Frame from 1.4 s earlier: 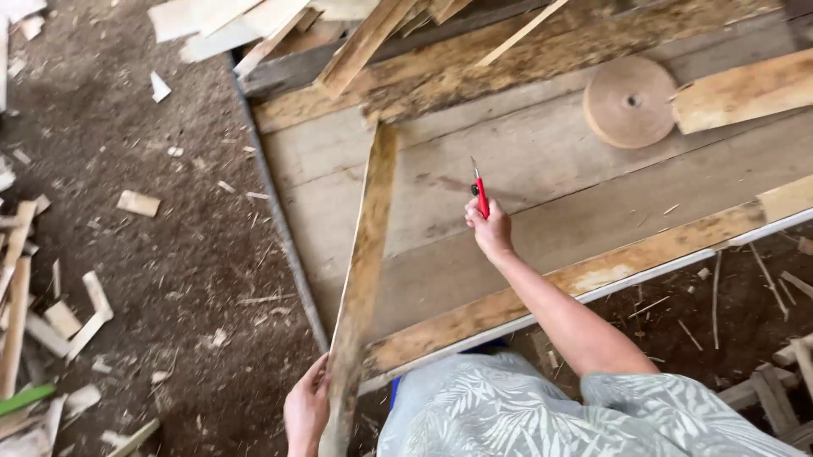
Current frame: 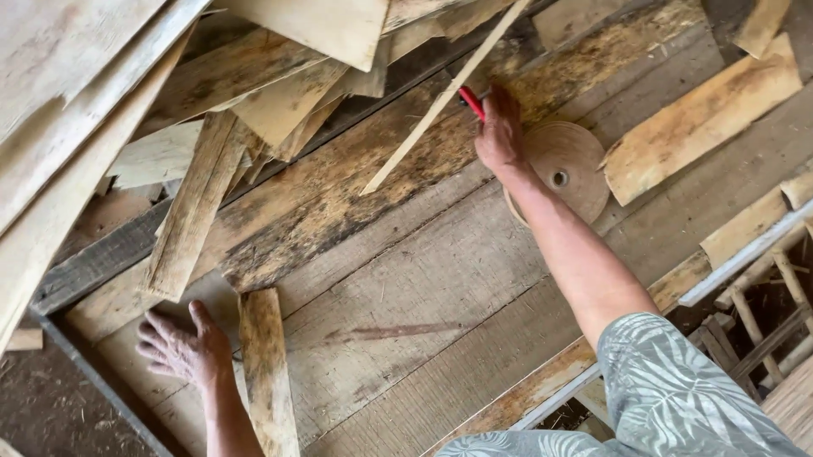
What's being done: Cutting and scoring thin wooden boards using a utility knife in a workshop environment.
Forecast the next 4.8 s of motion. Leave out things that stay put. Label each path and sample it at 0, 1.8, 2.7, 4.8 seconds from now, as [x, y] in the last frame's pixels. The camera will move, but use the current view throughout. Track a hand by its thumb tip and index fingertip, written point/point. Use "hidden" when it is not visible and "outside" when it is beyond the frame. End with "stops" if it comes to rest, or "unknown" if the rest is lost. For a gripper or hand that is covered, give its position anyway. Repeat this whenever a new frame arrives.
red utility knife: [470, 100] hidden [485, 99] [601, 21]
left hand: [191, 298]/[142, 314] [208, 279]/[137, 283] [206, 260]/[150, 265] [252, 248]/[206, 247]

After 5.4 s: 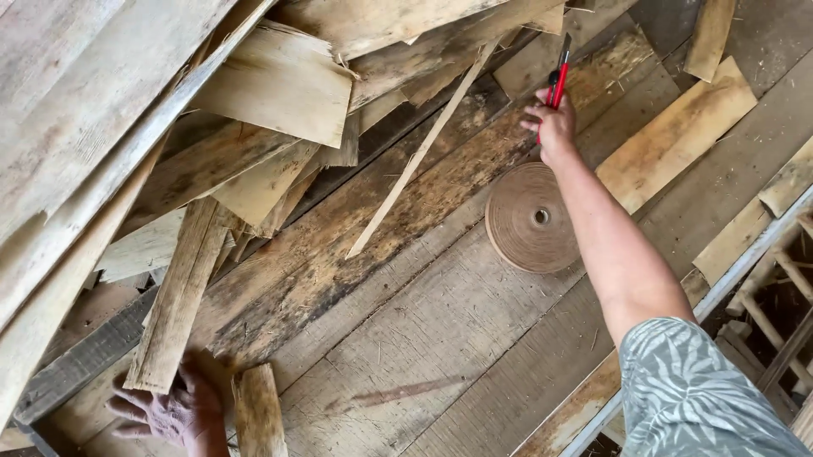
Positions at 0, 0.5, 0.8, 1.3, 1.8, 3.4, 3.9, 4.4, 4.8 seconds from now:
red utility knife: [559, 81] [549, 80] [552, 82] [512, 193] [282, 315] hidden hidden hidden [265, 284]
long thin pale wood strip: [260, 419] [260, 419] [260, 419] [260, 419] [260, 419] outside outside outside outside
left hand: [180, 358]/[118, 377] [183, 362]/[125, 374] [182, 358]/[128, 374] [192, 341]/[133, 342] [185, 359]/[124, 355] outside outside outside outside
right hand: [535, 107]/[537, 93] [529, 102]/[526, 85] [535, 101]/[533, 83] [490, 202]/[492, 204] [287, 313]/[282, 308] unknown

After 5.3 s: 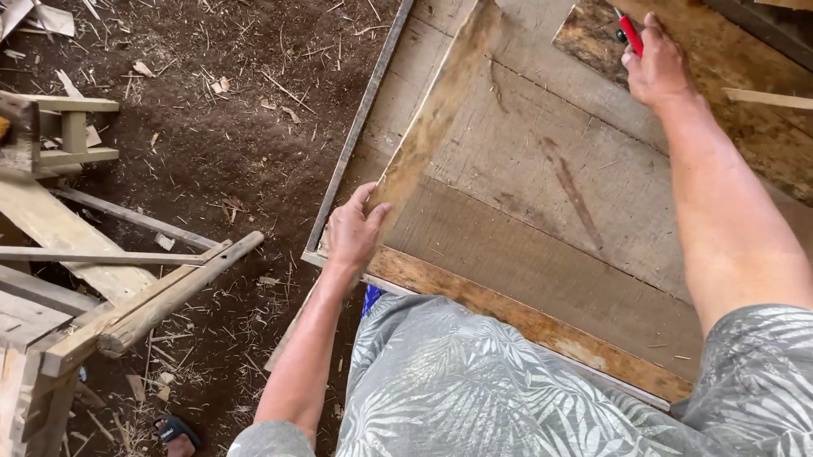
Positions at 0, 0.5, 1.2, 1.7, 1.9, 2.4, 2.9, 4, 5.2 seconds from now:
red utility knife: [630, 34] [633, 50] [512, 211] [440, 219] [449, 218] [415, 158] [411, 135] [403, 121] [389, 251]
long thin pale wood strip: [391, 190] [362, 202] [265, 108] [449, 97] [412, 128] [383, 178] [376, 159] [359, 171] [365, 161]
left hand: [389, 208]/[380, 187] [359, 221]/[377, 192] [399, 169]/[348, 126] [403, 225]/[401, 213] [367, 261]/[364, 249] [344, 293]/[341, 294] [330, 271]/[323, 279] [346, 261]/[341, 242] [346, 259]/[341, 244]
right hand: [622, 54]/[651, 16] [636, 59]/[643, 58] [511, 223]/[507, 214] [410, 243]/[420, 234] [416, 232]/[423, 212] [391, 180]/[405, 154] [385, 155]/[399, 130] [381, 141]/[393, 127] [393, 259]/[393, 253]

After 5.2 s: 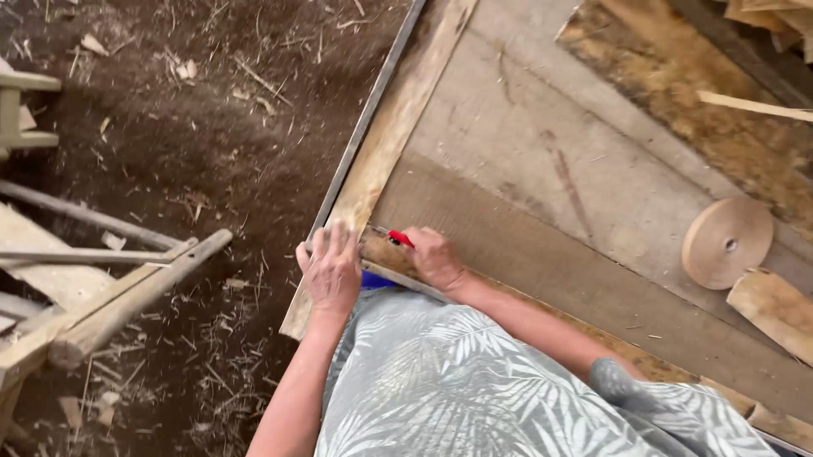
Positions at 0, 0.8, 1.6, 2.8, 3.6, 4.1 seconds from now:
red utility knife: [399, 239] outside [387, 229] [365, 225] [366, 223] [373, 228]
long thin pale wood strip: [381, 146] [397, 132] [372, 174] [366, 189] stops
right hand: [402, 247]/[403, 241] outside [398, 242]/[381, 218] [382, 235]/[360, 211] [385, 233]/[364, 210] [395, 238]/[372, 215]

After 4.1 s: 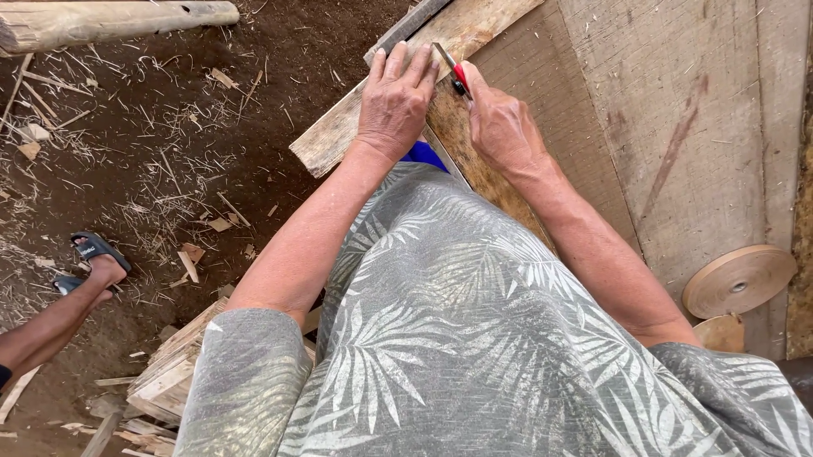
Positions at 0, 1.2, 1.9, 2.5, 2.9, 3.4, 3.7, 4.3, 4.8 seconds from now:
right hand: [475, 105]/[469, 58] [472, 89]/[468, 43] [468, 90]/[460, 45] [469, 92]/[457, 46] [470, 94]/[464, 48] [467, 92]/[460, 48] [470, 92]/[460, 46] [478, 103]/[468, 58] [485, 117]/[476, 75]

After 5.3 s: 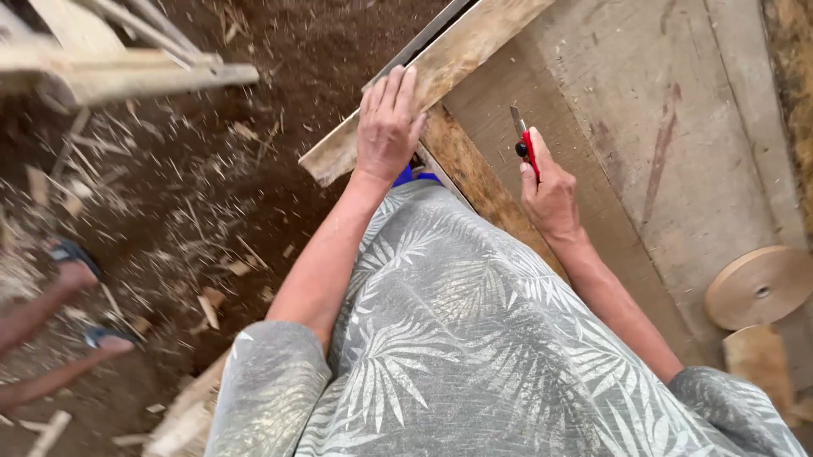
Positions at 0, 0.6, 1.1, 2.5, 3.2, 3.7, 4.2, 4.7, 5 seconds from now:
red utility knife: [527, 149] [609, 229] [622, 146] [613, 107] [625, 115] [628, 89] stops
long thin pale wood strip: [464, 48] [588, 134] [680, 107] [661, 90] [676, 93] [680, 89] [672, 88] stops
left hand: [422, 113]/[410, 69] [448, 159]/[469, 113] [599, 99]/[626, 67] [625, 66]/[643, 25] [629, 63]/[646, 21] [624, 61]/[649, 18] [622, 62]/[646, 20] [619, 63]/[643, 22] [617, 63]/[641, 24]
right hand: [528, 166]/[534, 130] [598, 234]/[632, 218] [606, 159]/[641, 138] [599, 132]/[629, 104] [607, 138]/[646, 104] [615, 116]/[648, 80] stops

